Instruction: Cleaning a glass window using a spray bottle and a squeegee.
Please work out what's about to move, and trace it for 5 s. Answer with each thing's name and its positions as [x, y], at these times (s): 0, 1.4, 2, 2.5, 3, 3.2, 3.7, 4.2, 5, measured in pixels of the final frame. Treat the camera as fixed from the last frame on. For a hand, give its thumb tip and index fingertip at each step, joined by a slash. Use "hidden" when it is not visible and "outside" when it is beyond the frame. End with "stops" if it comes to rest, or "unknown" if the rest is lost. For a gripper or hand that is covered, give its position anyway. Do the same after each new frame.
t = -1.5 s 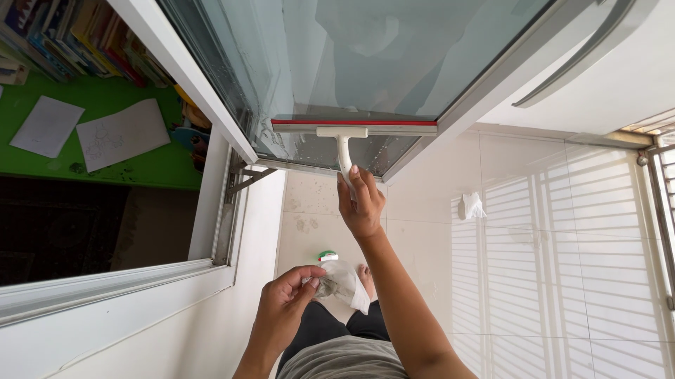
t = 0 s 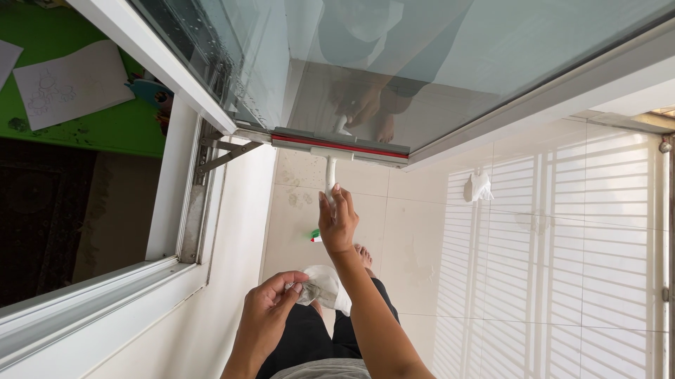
white squeegee with red blade: [332, 157] [327, 156] [327, 166] [406, 240] [426, 262] [412, 265] [419, 253] [501, 236] [479, 265]
crumpled white tissue: [324, 288] [286, 275] [283, 268] [333, 236] [382, 236] [391, 235] [401, 253] [389, 269] [428, 259]
left hand: [298, 285]/[308, 279] [263, 281]/[270, 274] [267, 274]/[274, 268] [318, 247]/[317, 235] [376, 238]/[373, 237] [383, 241]/[383, 239] [388, 263]/[390, 258] [371, 283]/[373, 274] [404, 282]/[413, 270]
right hand: [324, 194]/[334, 185] [305, 201]/[319, 197] [311, 211]/[326, 202] [423, 293]/[411, 278] [452, 303]/[436, 283] [441, 308]/[428, 286] [446, 293]/[442, 273] [519, 273]/[510, 256] [525, 305]/[491, 293]

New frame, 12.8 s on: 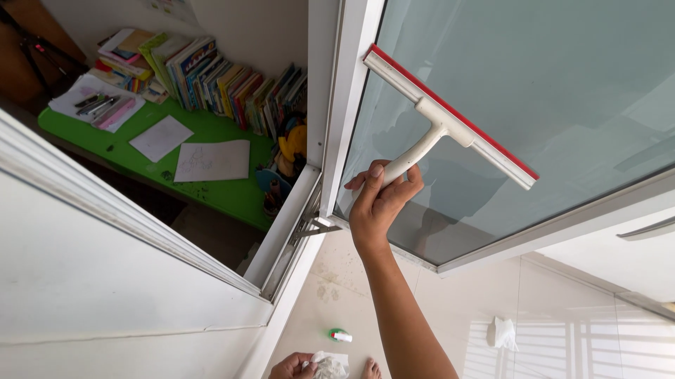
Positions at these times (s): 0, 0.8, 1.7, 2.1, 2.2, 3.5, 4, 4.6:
white squeegee with red blade: [440, 128] [408, 183] [385, 221] [375, 231] [374, 235] [420, 311] [445, 328] [438, 340]
crumpled white tissue: [329, 365] [326, 371] [326, 364] [322, 362] [320, 363] [354, 300] [402, 301] [420, 315]
left hand: [313, 364]/[315, 359] [311, 367]/[315, 363] [312, 362]/[316, 361] [310, 360]/[313, 359] [309, 361]/[312, 360] [350, 312]/[347, 307] [396, 320]/[393, 314] [417, 335]/[414, 326]
right hand: [377, 168]/[396, 161] [364, 207]/[377, 201] [351, 239]/[362, 232] [346, 251]/[356, 244] [346, 253]/[356, 247] [439, 352]/[425, 347] [471, 369]/[446, 361] [469, 377]/[446, 370]

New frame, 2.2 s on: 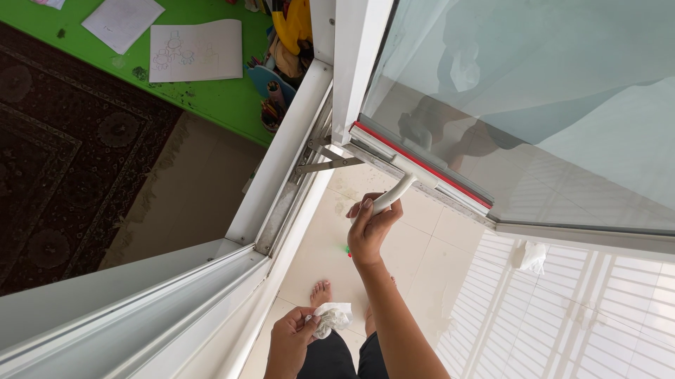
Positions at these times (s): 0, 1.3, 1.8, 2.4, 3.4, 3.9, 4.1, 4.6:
white squeegee with red blade: [410, 177] [474, 312] [512, 345] [495, 351] outside outside [524, 349] [495, 353]
crumpled white tissue: [331, 318] [375, 270] [444, 284] [472, 313] [493, 334] [519, 338] [528, 369] [474, 372]
left hand: [317, 316]/[322, 313] [369, 287]/[365, 277] [433, 309]/[430, 299] [463, 339]/[461, 327] [469, 364]/[469, 340] [496, 372]/[499, 349] outside/[496, 378] outside/[477, 373]
right hand: [367, 201]/[382, 193] [497, 378]/[474, 358] outside outside outside outside outside/[544, 375] outside

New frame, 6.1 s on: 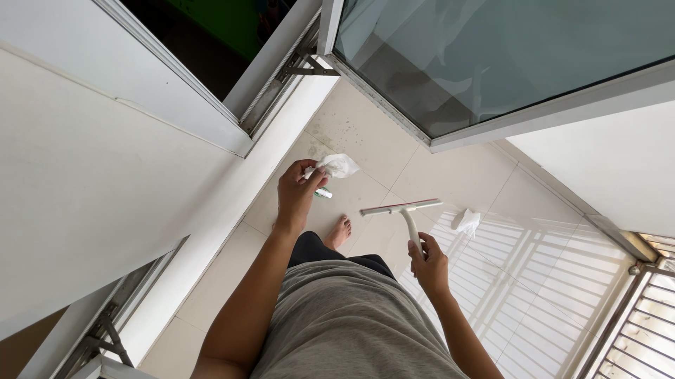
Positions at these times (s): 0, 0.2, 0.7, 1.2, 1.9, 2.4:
white squeegee with red blade: [405, 212] [406, 203] [328, 190] [316, 185] [308, 170] [315, 158]
crumpled white tissue: [335, 166] [330, 183] hidden hidden hidden hidden
green spray bottle: [323, 193] [323, 193] [323, 193] [323, 193] [318, 194] [348, 192]
left hand: [320, 168]/[320, 165] [316, 177]/[315, 176] [337, 198]/[329, 208] [321, 195]/[315, 200] [313, 180]/[309, 186] [321, 174]/[319, 185]
right hand: [409, 243]/[414, 236] [408, 232]/[405, 231] [330, 220]/[332, 211] [338, 203]/[344, 200] [321, 195]/[321, 188] [354, 196]/[361, 184]

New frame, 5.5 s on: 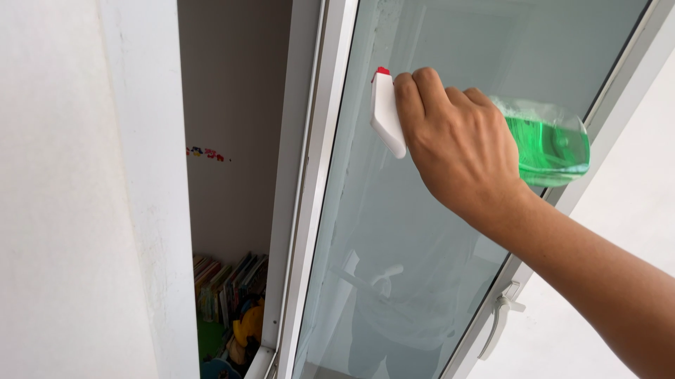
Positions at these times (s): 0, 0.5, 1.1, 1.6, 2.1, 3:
green spray bottle: [512, 137] [490, 223] [437, 323] outside outside outside
right hand: [431, 120]/[416, 80] [417, 207]/[399, 169] [376, 315]/[362, 275] outside/[339, 351] outside outside/[415, 363]

